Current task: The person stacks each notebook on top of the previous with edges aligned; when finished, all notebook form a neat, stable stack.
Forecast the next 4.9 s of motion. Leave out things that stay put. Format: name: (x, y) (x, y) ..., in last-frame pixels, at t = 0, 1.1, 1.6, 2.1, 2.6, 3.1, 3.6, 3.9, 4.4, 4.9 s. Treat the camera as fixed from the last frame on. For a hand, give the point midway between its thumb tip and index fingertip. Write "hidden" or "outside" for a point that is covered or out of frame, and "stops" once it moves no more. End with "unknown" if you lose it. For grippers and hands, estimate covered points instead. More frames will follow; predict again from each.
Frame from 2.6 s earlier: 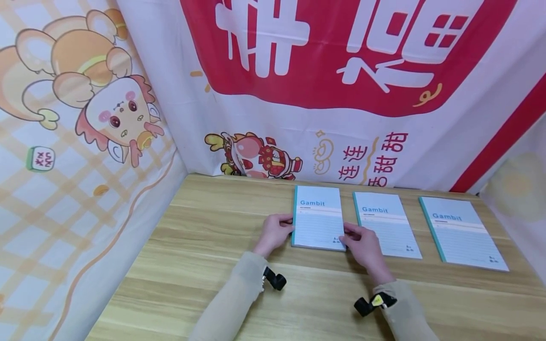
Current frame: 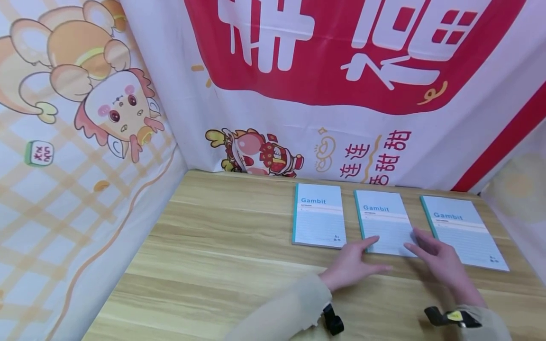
light blue Gambit notebook: (386, 222) (386, 223) (387, 230) (388, 241) stops
left hand: (380, 249) (379, 242) (381, 253) (382, 266) (380, 260) (370, 253) (367, 249) (367, 247) (362, 245) (367, 245)
right hand: (404, 233) (396, 237) (396, 248) (399, 259) (403, 258) (409, 245) stops

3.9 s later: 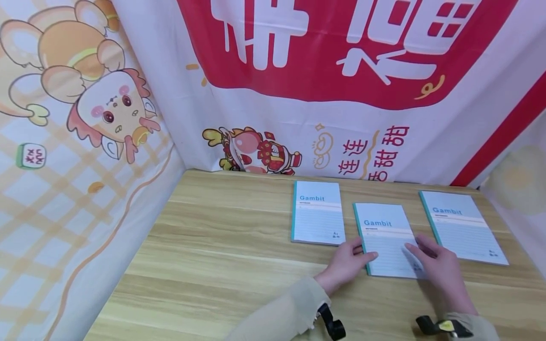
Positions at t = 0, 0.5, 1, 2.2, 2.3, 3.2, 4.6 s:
light blue Gambit notebook: (388, 239) (389, 239) (390, 240) (393, 232) (393, 231) (385, 226) (349, 216)
left hand: (365, 244) (361, 242) (366, 242) (371, 233) (372, 232) (363, 228) (319, 216)
right hand: (410, 236) (410, 237) (409, 238) (409, 235) (407, 235) (398, 231) (369, 217)

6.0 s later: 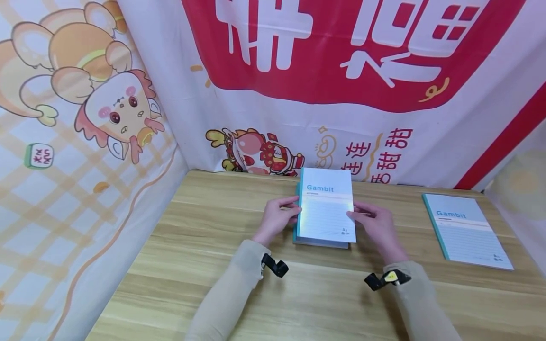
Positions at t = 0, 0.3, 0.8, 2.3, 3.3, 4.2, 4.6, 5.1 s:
left hand: (295, 202) (294, 204) (293, 209) (292, 211) (292, 212) (299, 201) (325, 217) (361, 242)
right hand: (346, 206) (342, 208) (339, 212) (338, 213) (339, 214) (364, 211) (396, 216) (436, 228)

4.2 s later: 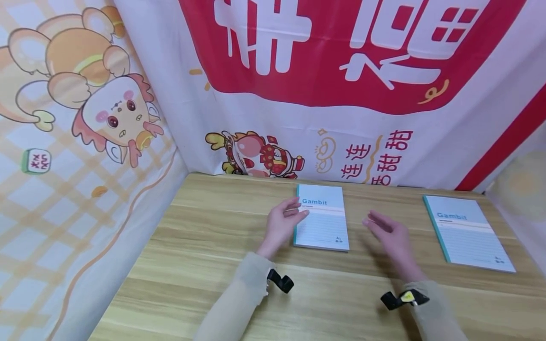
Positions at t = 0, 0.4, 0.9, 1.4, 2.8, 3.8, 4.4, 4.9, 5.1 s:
light blue Gambit notebook: (467, 232) (467, 232) (467, 232) (467, 232) (455, 230) (434, 238) (415, 241) stops
left hand: (299, 203) (326, 219) (361, 245) (397, 267) (450, 271) (426, 281) (406, 287) (398, 273) (393, 255)
right hand: (365, 214) (397, 219) (437, 230) (473, 245) (469, 253) (446, 263) (425, 269) (429, 262) (436, 254)

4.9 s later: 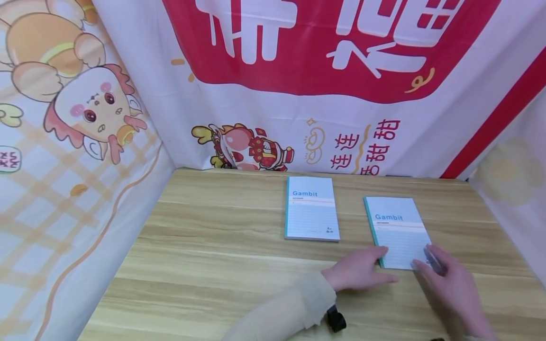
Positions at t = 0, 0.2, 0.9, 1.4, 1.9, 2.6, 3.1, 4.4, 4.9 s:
light blue Gambit notebook: (398, 232) (400, 232) (401, 233) (402, 233) (402, 234) (403, 234) (397, 229) (366, 213) (352, 216)
left hand: (388, 261) (382, 244) (375, 233) (373, 231) (374, 231) (376, 231) (370, 227) (341, 211) (320, 214)
right hand: (417, 250) (424, 241) (426, 232) (425, 234) (423, 235) (421, 235) (413, 238) (382, 219) (371, 221)

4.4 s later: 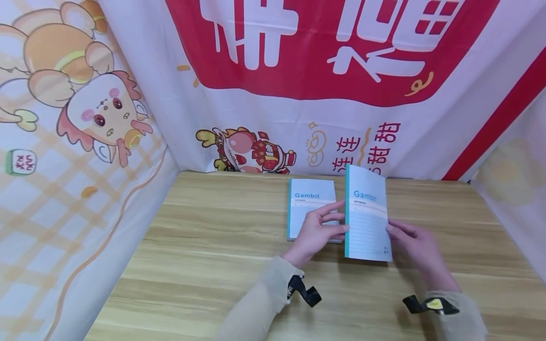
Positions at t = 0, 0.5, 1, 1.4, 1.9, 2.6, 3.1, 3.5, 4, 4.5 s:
light blue Gambit notebook: (368, 214) (353, 217) (337, 212) (327, 199) (319, 197) (314, 203) (314, 206) stops
left hand: (343, 213) (322, 215) (305, 211) (296, 198) (289, 197) (287, 203) (287, 207) stops
right hand: (383, 220) (372, 222) (358, 215) (347, 202) (337, 199) (332, 205) stops

